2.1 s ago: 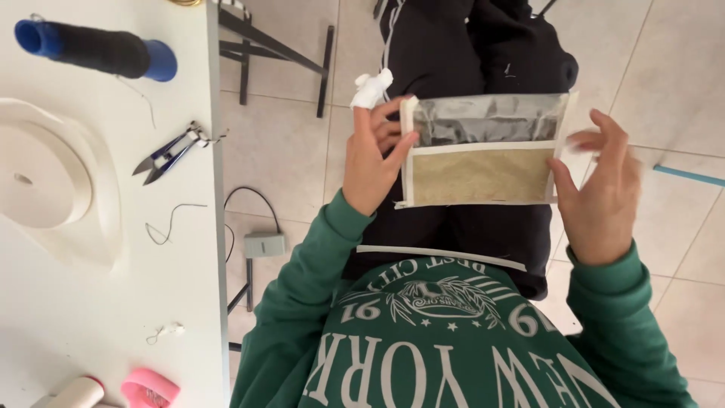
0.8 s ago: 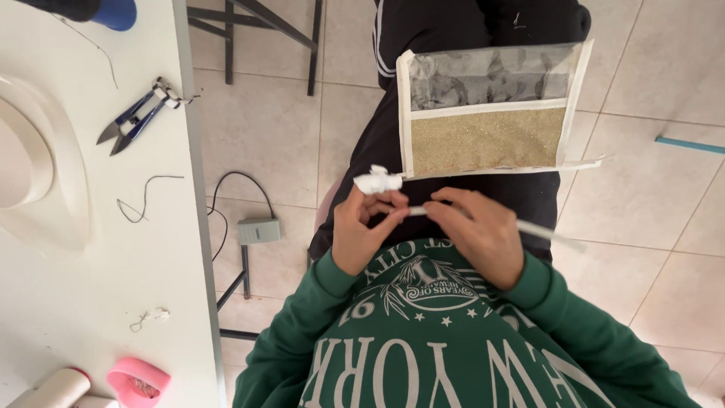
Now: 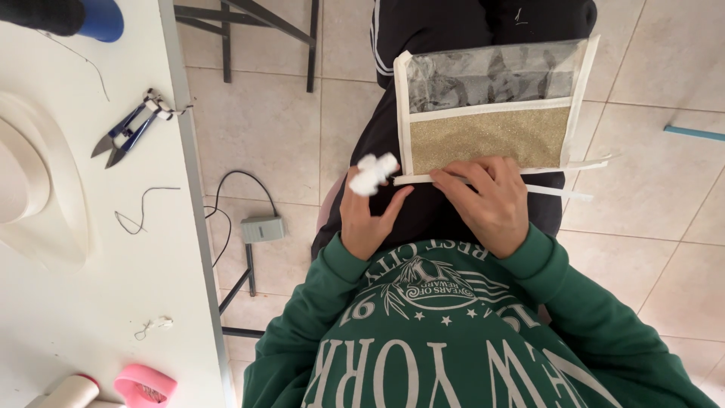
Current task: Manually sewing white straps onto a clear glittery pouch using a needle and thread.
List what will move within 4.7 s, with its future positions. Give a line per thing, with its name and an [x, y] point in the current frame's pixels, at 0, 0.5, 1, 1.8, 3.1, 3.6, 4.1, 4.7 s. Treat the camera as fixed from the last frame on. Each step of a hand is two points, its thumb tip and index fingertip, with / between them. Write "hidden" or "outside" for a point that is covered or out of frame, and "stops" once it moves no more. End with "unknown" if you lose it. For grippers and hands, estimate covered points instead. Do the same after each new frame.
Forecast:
clear pouch with gold glitter panel: [491, 111] [493, 112] [481, 183] [474, 211] [490, 210] [484, 211] [484, 212] [475, 205]
white strap: [494, 185] [499, 184] [508, 223] [511, 184] [547, 191] [543, 185] [543, 184] [544, 191]
left hand: [408, 187]/[383, 162] [396, 183]/[387, 180] [425, 215]/[400, 183] [439, 200]/[415, 169] [463, 197]/[430, 150] [461, 198]/[433, 159] [459, 197]/[432, 144] [453, 185]/[421, 127]
right hand: [437, 175]/[433, 175] [438, 175]/[434, 174] [464, 215]/[462, 210] [453, 180]/[451, 178] [484, 186]/[480, 182] [483, 183]/[473, 180] [483, 188]/[474, 182] [467, 188]/[457, 186]

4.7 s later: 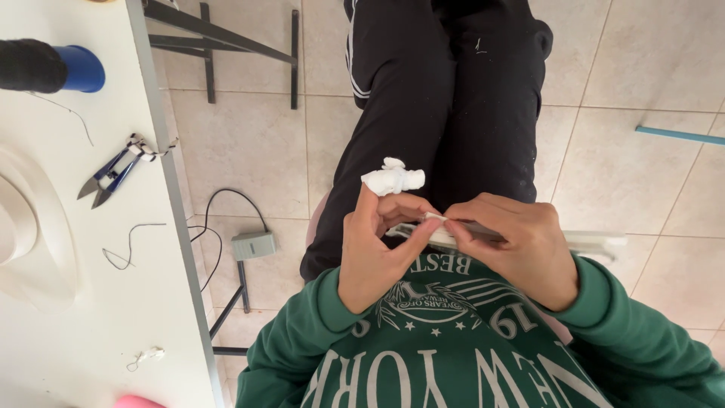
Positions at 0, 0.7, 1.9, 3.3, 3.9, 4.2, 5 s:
clear pouch with gold glitter panel: [459, 240] [457, 239] [426, 259] [409, 282] stops
white strap: [523, 233] [519, 224] [466, 176] hidden hidden hidden hidden
piece of black thread: [122, 256] [122, 256] [122, 256] hidden [189, 322] [192, 324] hidden
sewing needle: [156, 224] [156, 224] [156, 224] hidden [185, 327] [179, 284] hidden
left hand: [436, 221]/[402, 165] [435, 219]/[402, 188] [406, 186]/[386, 176] [192, 300]/[143, 320] [139, 390]/[74, 404] outside [164, 361]/[135, 383]
right hand: [450, 223]/[440, 222] [450, 216]/[441, 206] [374, 201]/[357, 193] [133, 324]/[133, 333] [159, 382]/[139, 376] [151, 315]/[139, 326] [147, 325]/[148, 329]

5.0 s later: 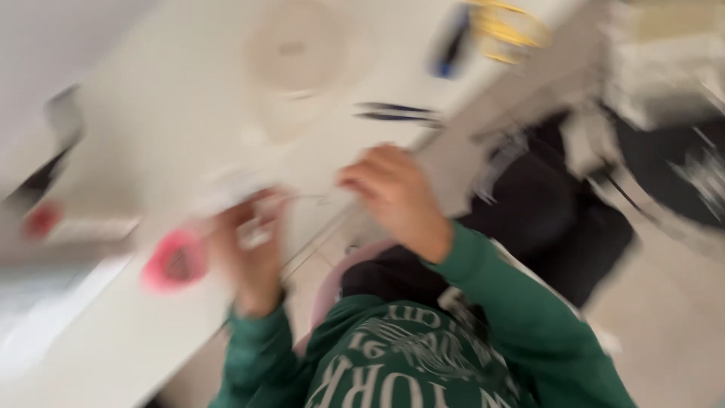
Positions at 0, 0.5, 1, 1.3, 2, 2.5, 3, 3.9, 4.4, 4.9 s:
sewing needle: hidden hidden [343, 167] [331, 156] hidden hidden hidden hidden hidden hidden
white thread scraps: [244, 221] [244, 221] [244, 221] [245, 226] [383, 229] outside hidden hidden hidden hidden
left hand: [285, 205]/[262, 199] [180, 230]/[179, 214] [241, 218]/[217, 192] [247, 227]/[226, 198] [341, 245]/[335, 216] [464, 270]/[467, 226] [513, 240]/[514, 206] [497, 235]/[504, 210] [494, 245]/[507, 236] [457, 221]/[452, 202]
right hand: [341, 179]/[341, 182] [382, 165]/[380, 168] [348, 180]/[344, 176] [334, 224]/[312, 232] [386, 205]/[363, 202] outside outside outside outside [707, 275]/[697, 253]

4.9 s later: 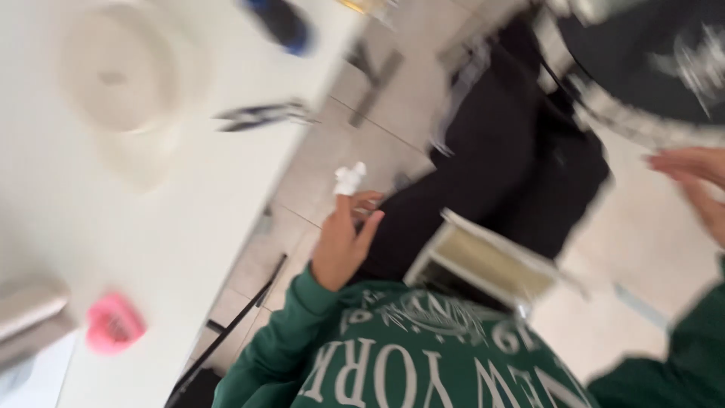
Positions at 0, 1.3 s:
white strap: [510, 247] [513, 261]
left hand: [385, 211]/[375, 191] [477, 242]/[470, 218]
right hand: [660, 182]/[646, 162] [558, 280]/[553, 272]

